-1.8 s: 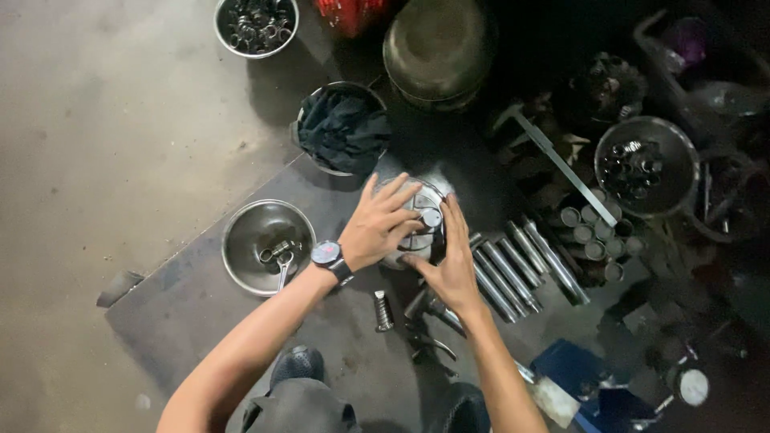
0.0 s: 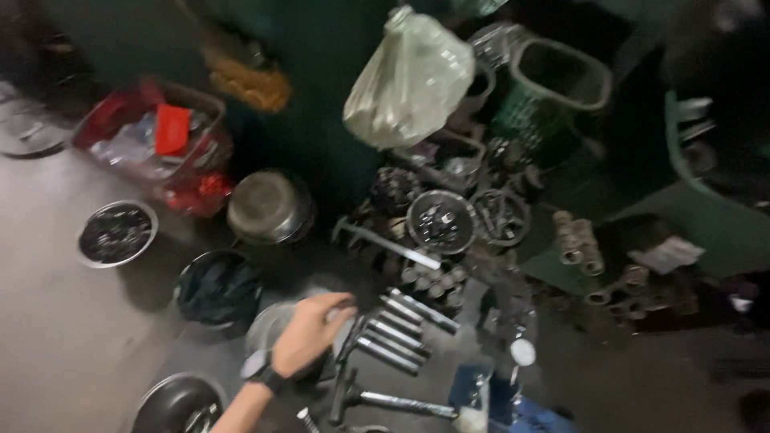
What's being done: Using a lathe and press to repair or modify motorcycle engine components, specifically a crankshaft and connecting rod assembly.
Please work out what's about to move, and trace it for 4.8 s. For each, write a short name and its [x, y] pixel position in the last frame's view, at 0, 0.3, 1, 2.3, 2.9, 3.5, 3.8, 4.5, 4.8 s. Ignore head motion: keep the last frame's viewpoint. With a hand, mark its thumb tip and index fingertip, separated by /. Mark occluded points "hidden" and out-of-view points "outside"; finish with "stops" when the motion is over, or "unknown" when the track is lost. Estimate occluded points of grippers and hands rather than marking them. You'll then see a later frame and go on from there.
steel crankshaft half with crank pin: [286, 334] [286, 334] [286, 334] [274, 352] [265, 366] [256, 371] stops
olive-green rag: hidden [485, 227] [361, 384] [319, 389] [322, 385] [355, 331] [402, 342] [376, 364] [359, 370]
steel connecting rod: [202, 421] [202, 421] [202, 421] [202, 421] [202, 421] [202, 421] [201, 432] outside outside
left hand: [351, 313]/[351, 299] [354, 368]/[346, 319] [321, 351]/[324, 349] [281, 380]/[270, 344] [236, 387]/[228, 369] outside [208, 422]/[205, 407] [279, 340]/[249, 366] outside

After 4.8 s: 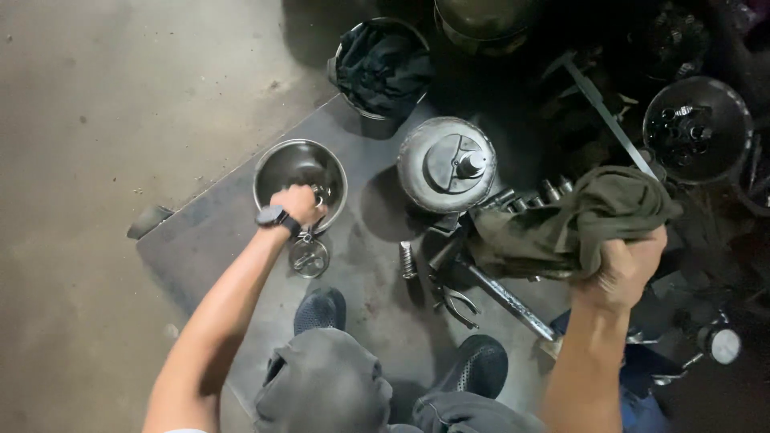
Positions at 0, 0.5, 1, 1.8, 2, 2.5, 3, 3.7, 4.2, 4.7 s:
olive-green rag: [577, 225] [539, 199] [503, 175] [482, 205] [484, 150] [520, 146] [625, 205] hidden hidden hidden
steel connecting rod: [313, 216] [322, 179] [460, 197] [457, 159] [457, 176] [448, 170] [474, 166] outside outside [637, 141]
left hand: [326, 208]/[307, 202] [329, 189]/[325, 185] [455, 210]/[448, 203] [458, 178]/[450, 180] [454, 194]/[449, 204] [441, 186]/[450, 185] [462, 169]/[483, 174] outside outside [604, 164]/[614, 151]
right hand: [594, 220]/[603, 205] [522, 204]/[539, 177] [486, 189]/[509, 164] [491, 170]/[495, 152] [483, 152]/[497, 133] [511, 155]/[530, 140] [715, 194]/[749, 156] unknown

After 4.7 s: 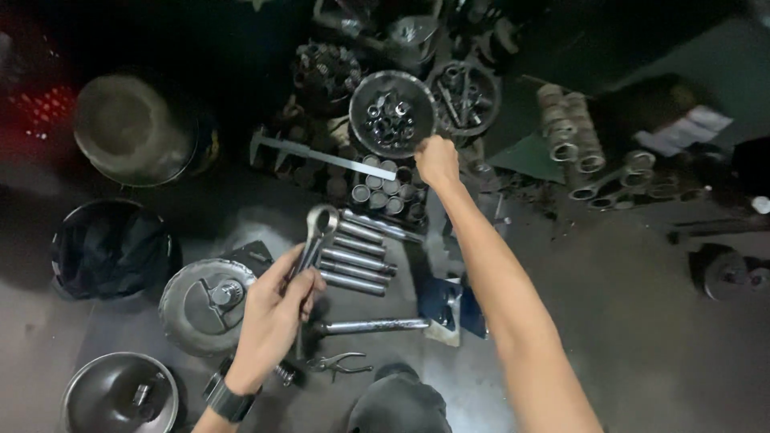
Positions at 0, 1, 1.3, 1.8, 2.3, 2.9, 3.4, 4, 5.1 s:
steel crankshaft half with crank pin: [215, 303] [215, 303] [215, 303] [215, 303] [215, 303] [215, 303] [215, 303] [215, 303] [240, 280]
steel connecting rod: [310, 250] [306, 261] [301, 264] [294, 262] [287, 258] [152, 341] [215, 339] [293, 267] [259, 277]
left hand: [309, 273]/[317, 247] [301, 283]/[312, 259] [299, 286]/[309, 264] [290, 283]/[299, 261] [278, 276]/[291, 257] [39, 371]/[166, 354] [181, 358]/[242, 349] [181, 326]/[158, 312] [252, 297]/[232, 270]
right hand: [417, 150]/[416, 145] [384, 194]/[391, 190] [429, 166]/[437, 166] [407, 170]/[411, 167] [409, 167]/[416, 162] [268, 291]/[258, 285] [213, 341]/[202, 306] [293, 276]/[289, 266] [263, 287]/[249, 271]

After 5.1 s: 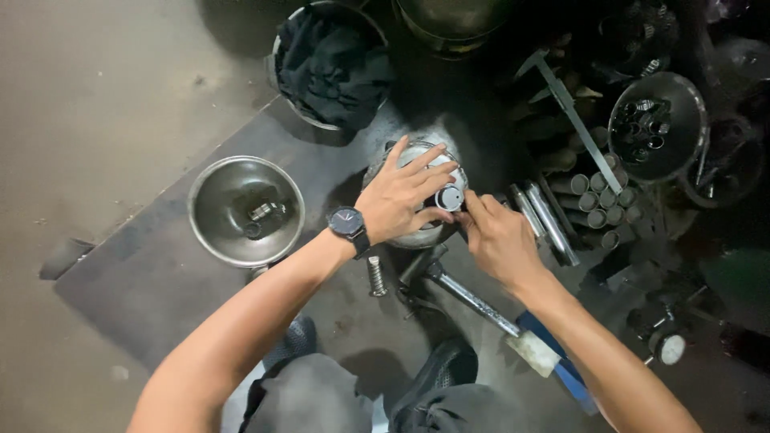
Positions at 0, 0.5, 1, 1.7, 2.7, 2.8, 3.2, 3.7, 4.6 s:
steel crankshaft half with crank pin: [433, 190] [463, 223] [475, 426] outside [333, 244] [363, 255] [379, 249] [371, 264] hidden
steel connecting rod: [467, 204] [536, 201] [595, 271] [536, 285] [431, 178] [439, 181] [382, 288] [389, 271] hidden
left hand: [447, 218]/[449, 179] [437, 271]/[467, 255] outside outside [246, 216]/[314, 213] [277, 222]/[342, 222] [293, 228]/[353, 217] [278, 239]/[348, 232] unknown
right hand: [461, 216]/[463, 192] [552, 243]/[541, 230] outside outside [446, 193]/[429, 185] [453, 169]/[427, 146] [334, 408]/[277, 385] [338, 399]/[292, 344] outside

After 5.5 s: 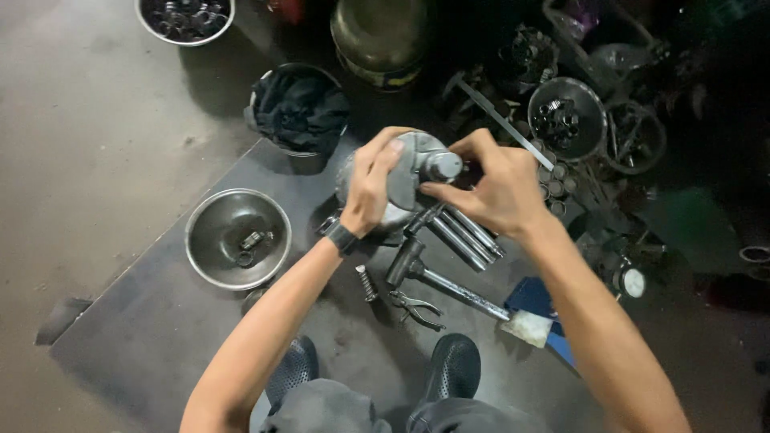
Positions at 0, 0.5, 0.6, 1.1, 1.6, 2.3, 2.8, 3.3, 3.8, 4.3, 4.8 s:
steel crankshaft half with crank pin: [417, 170] [387, 208] [383, 203] [367, 191] [363, 183] [365, 188] [371, 194] [370, 198] [362, 203] [340, 251] [283, 270]
steel connecting rod: [468, 170] [416, 202] [412, 170] [412, 170] [412, 170] [412, 170] [412, 170] [407, 177] [435, 179] [381, 196] [282, 228]
metal-handled hammer: [448, 286] [448, 286] [448, 286] [435, 298] [444, 219] [431, 218] [439, 320] [433, 311] stops
left hand: [396, 145]/[418, 138] [388, 243]/[370, 180] [396, 240]/[368, 179] [388, 200]/[379, 166] [387, 195]/[376, 166] [387, 202]/[376, 168] [386, 202]/[378, 179] [356, 185]/[353, 163] [327, 189]/[355, 176] [280, 223]/[326, 205] [171, 229]/[230, 207]
right hand: [426, 187]/[457, 148] [400, 223]/[418, 176] [430, 232]/[452, 197] [415, 294]/[410, 256] [427, 205]/[423, 206] [403, 191]/[409, 192] [418, 301]/[422, 272] [381, 213]/[388, 176] [362, 203]/[376, 177] [260, 189]/[253, 101] [43, 172]/outside

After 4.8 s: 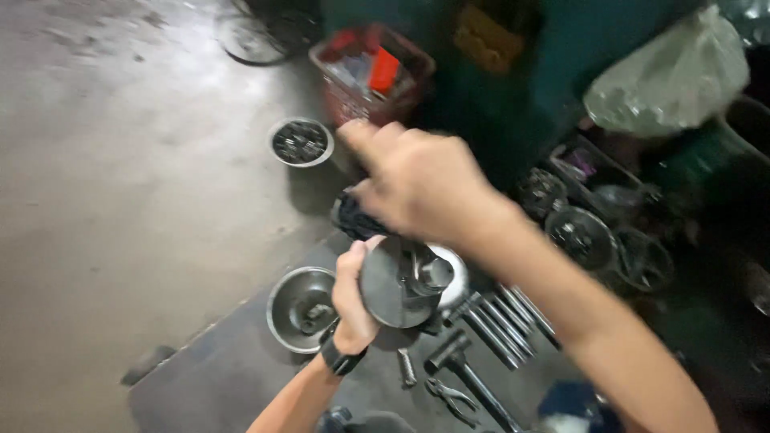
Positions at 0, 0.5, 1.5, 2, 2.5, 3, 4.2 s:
steel crankshaft half with crank pin: [403, 281] outside [429, 241] [457, 266] [435, 264] [431, 258] [428, 254]
steel connecting rod: [413, 249] outside [481, 231] [482, 265] [463, 238] stops
metal-handled hammer: [476, 385] [476, 385] [476, 385] [476, 385] [476, 385] [474, 373] [486, 276]
left hand: [343, 245]/[376, 238] outside [381, 223]/[403, 205] [441, 257]/[443, 240] [440, 292]/[424, 242] [444, 267]/[438, 247] [442, 265]/[440, 240]
right hand: [355, 189]/[351, 129] [435, 141]/[440, 22] [450, 254]/[466, 199] [457, 273]/[472, 255] [477, 285]/[485, 269] [462, 363]/[462, 328] [460, 254]/[469, 233]

